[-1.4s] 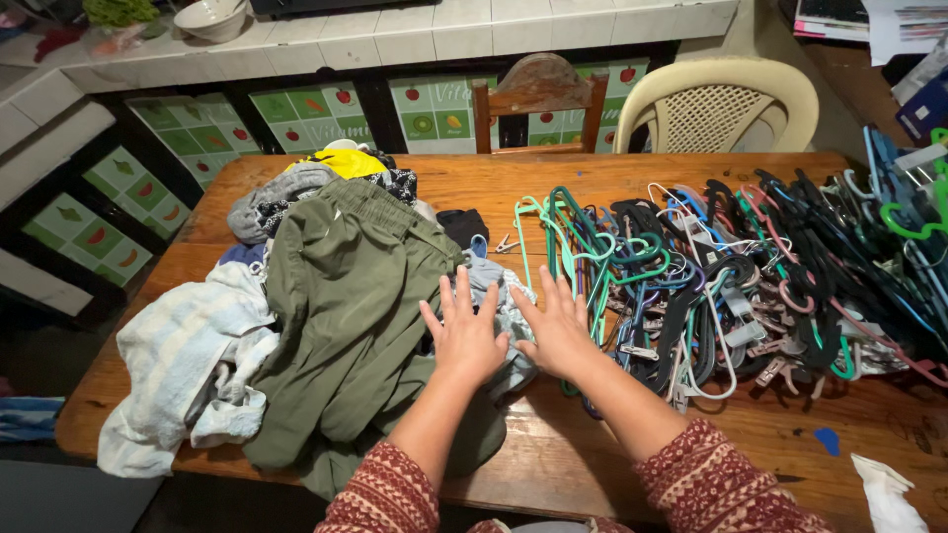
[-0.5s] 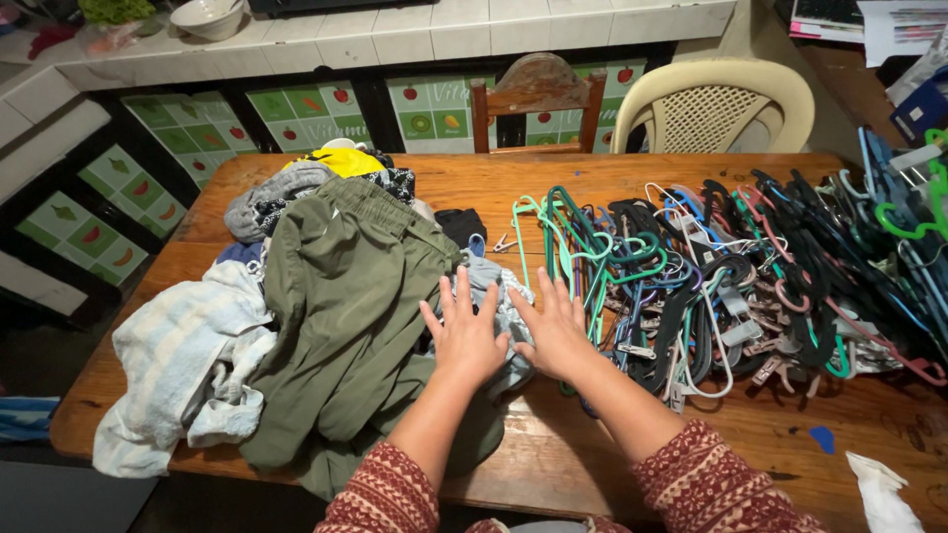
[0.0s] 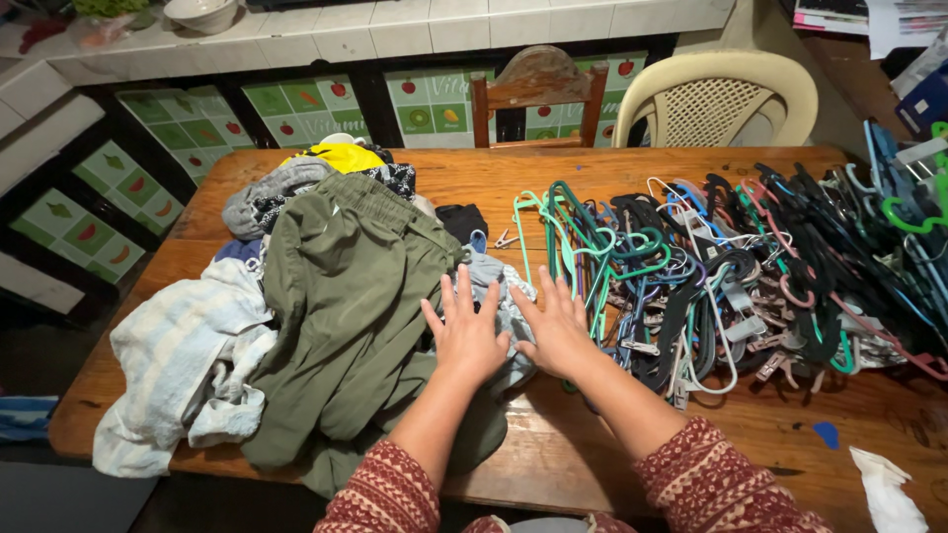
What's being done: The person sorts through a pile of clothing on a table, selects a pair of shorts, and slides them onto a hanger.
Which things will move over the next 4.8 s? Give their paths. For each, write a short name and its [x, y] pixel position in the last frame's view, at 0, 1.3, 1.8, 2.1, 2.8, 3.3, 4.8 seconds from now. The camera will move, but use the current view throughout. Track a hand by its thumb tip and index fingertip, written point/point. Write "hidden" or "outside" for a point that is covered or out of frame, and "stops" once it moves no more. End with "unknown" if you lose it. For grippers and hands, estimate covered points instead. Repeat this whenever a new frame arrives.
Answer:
olive green drawstring pants: [357, 314] [357, 314] [357, 314] [380, 315] [385, 317] [378, 303] [414, 328]
left hand: [507, 340]/[495, 284] [481, 324]/[487, 304] [477, 278]/[477, 253] [377, 212]/[339, 197] [360, 249]/[342, 196] [222, 206]/[253, 197] [549, 260]/[532, 265]
right hand: [518, 351]/[513, 289] [569, 303]/[571, 280] [572, 299]/[570, 280] [575, 308]/[575, 293] [435, 283]/[414, 244] [529, 196]/[573, 177] [471, 320]/[465, 313]

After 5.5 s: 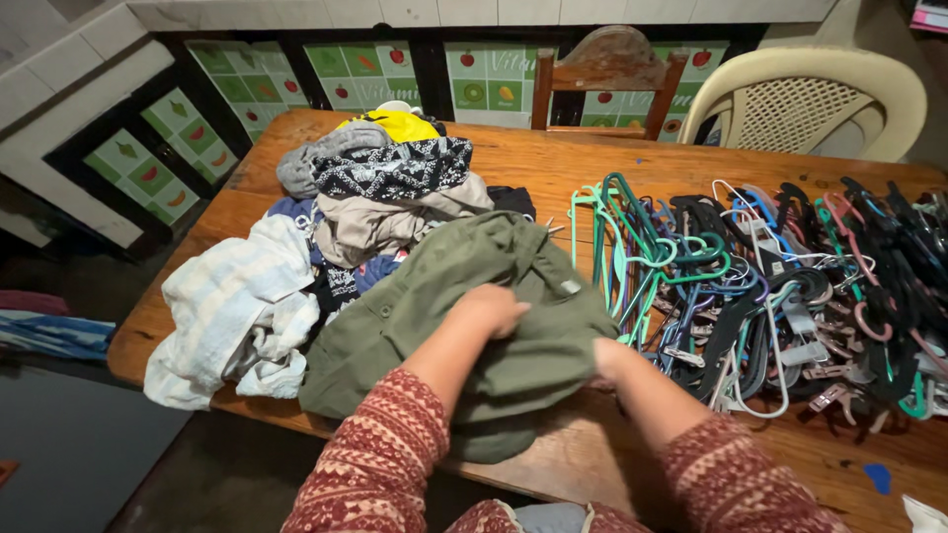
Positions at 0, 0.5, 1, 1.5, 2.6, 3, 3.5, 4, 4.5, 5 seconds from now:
olive green drawstring pants: [467, 326] [464, 338] [481, 321] [501, 326] [558, 307] [559, 348] [554, 358] [552, 349] [592, 358] [613, 367]
left hand: [533, 307]/[506, 311] [486, 327]/[474, 316] [644, 345]/[675, 303] [459, 254]/[452, 241] [495, 232]/[468, 207] [545, 289]/[560, 266] [536, 270]/[541, 259] [532, 240]/[534, 249] [628, 328]/[613, 303] [656, 319]/[665, 298]
right hand: [550, 348]/[533, 348] [607, 421]/[585, 420] [516, 280]/[501, 275] [573, 274]/[554, 256] [654, 230]/[645, 202] [618, 262]/[608, 248] [591, 330]/[586, 311] [601, 323]/[589, 312] [637, 287]/[629, 273] [588, 320]/[571, 305]

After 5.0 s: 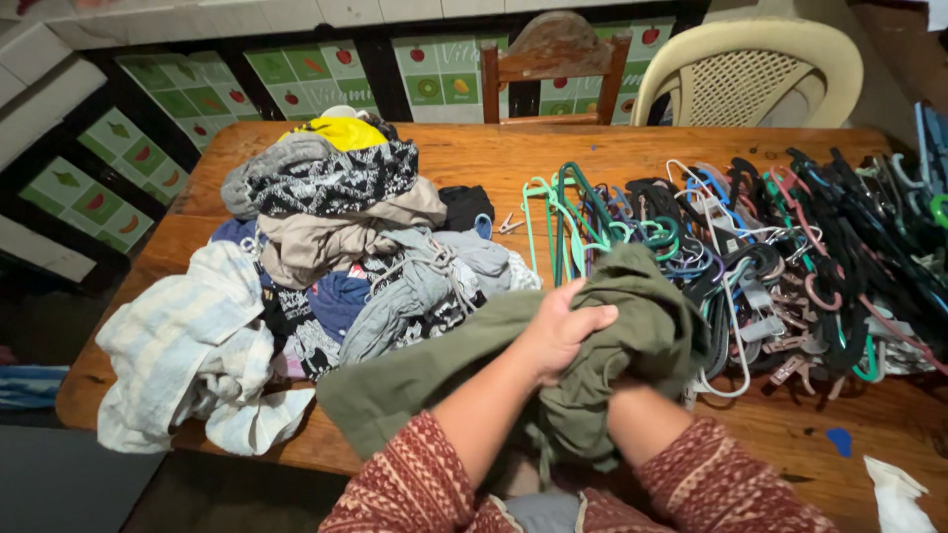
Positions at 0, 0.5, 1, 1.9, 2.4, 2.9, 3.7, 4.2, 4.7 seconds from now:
olive green drawstring pants: [578, 363] [526, 349] [488, 339] [493, 344] [498, 343] [509, 324] [482, 326] [496, 330] [475, 310]
left hand: [613, 314]/[621, 290] [478, 258]/[473, 248] [505, 245]/[495, 260] [513, 270]/[510, 273] [509, 276]/[511, 281] [476, 257]/[466, 230] [558, 298]/[547, 297] [475, 296]/[493, 270] [513, 339]/[514, 348]
right hand: [553, 316]/[535, 301] [586, 325]/[558, 302] [515, 307]/[504, 280] [521, 303]/[512, 291] [538, 293]/[530, 286] [644, 228]/[655, 251] [562, 316]/[555, 304] [605, 292]/[590, 250] [539, 333]/[514, 317]

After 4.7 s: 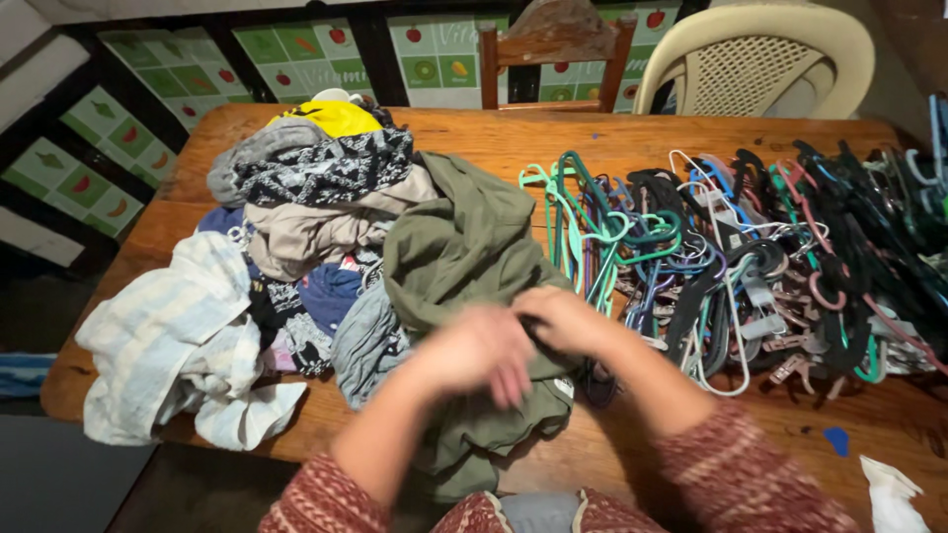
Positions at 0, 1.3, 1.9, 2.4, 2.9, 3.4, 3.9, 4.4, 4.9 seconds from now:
olive green drawstring pants: [474, 303] [471, 308] [461, 303] [474, 304] [482, 310] [510, 292] [478, 286] [488, 291] [490, 285]
left hand: [513, 334]/[513, 342] [375, 300]/[422, 278] [422, 284]/[420, 270] [474, 319]/[445, 276] [462, 278]/[472, 271] [488, 266]/[482, 257] [415, 230]/[391, 198] [424, 274]/[421, 254] [468, 279]/[455, 275]
right hand: [539, 327]/[513, 310] [499, 319]/[489, 295] [510, 352]/[512, 349] [506, 395]/[473, 366] [487, 329]/[468, 315] [470, 335]/[459, 336] [544, 240]/[559, 223] [523, 318]/[521, 291] [490, 333]/[491, 281]

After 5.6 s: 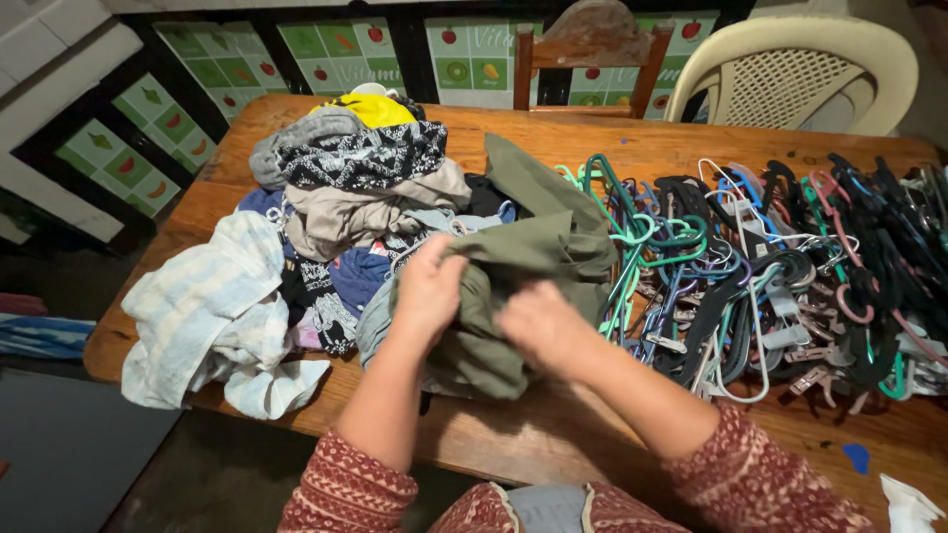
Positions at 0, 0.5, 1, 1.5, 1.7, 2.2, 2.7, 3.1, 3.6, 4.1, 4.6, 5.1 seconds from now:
olive green drawstring pants: [515, 278] [523, 279] [524, 285] [480, 251] [484, 248] [476, 249] [485, 255] [491, 256] [487, 263] [504, 281] [484, 264] [475, 253]
left hand: [465, 258]/[474, 250] [494, 253]/[500, 269] [493, 307]/[486, 273] [366, 240]/[358, 191] [471, 267]/[459, 227] [497, 291]/[475, 274] [454, 265]/[439, 222] [481, 228]/[476, 236] [560, 294]/[547, 286] [417, 256]/[425, 244] [459, 325]/[458, 315] [450, 317]/[460, 307]
right hand: [510, 342]/[503, 323] [511, 317]/[494, 299] [496, 320]/[486, 303] [614, 227]/[607, 221] [518, 301]/[510, 280] [518, 300]/[499, 262] [547, 235]/[546, 234] [515, 284]/[510, 260] [520, 286]/[501, 258] [577, 258]/[570, 233] [556, 384]/[532, 363] [530, 334]/[528, 300]

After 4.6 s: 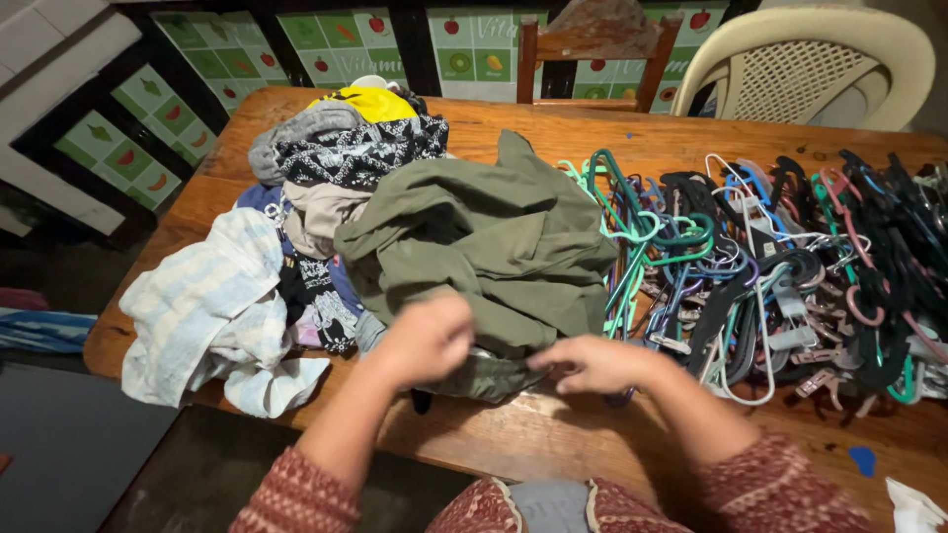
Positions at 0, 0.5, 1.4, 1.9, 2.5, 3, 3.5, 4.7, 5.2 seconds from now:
olive green drawstring pants: [486, 264] [476, 253] [488, 214] [489, 244] [485, 245] [472, 248] stops
thin black wire hanger: hidden hidden hidden hidden hidden hidden hidden [695, 346] [820, 229]
left hand: [460, 325]/[459, 315] [450, 317]/[461, 307] [312, 135]/[322, 128] [384, 241]/[393, 227] [410, 265]/[419, 250] [440, 264]/[447, 245] [457, 269]/[468, 248] [458, 272]/[476, 244] [453, 279]/[472, 239]
right hand: [558, 385]/[534, 363] [533, 334]/[530, 299] [693, 154]/[696, 126] [591, 250]/[582, 240] [575, 287]/[563, 275] [505, 311]/[506, 279] [628, 283]/[635, 269] [690, 290]/[694, 277] [833, 231]/[837, 210]

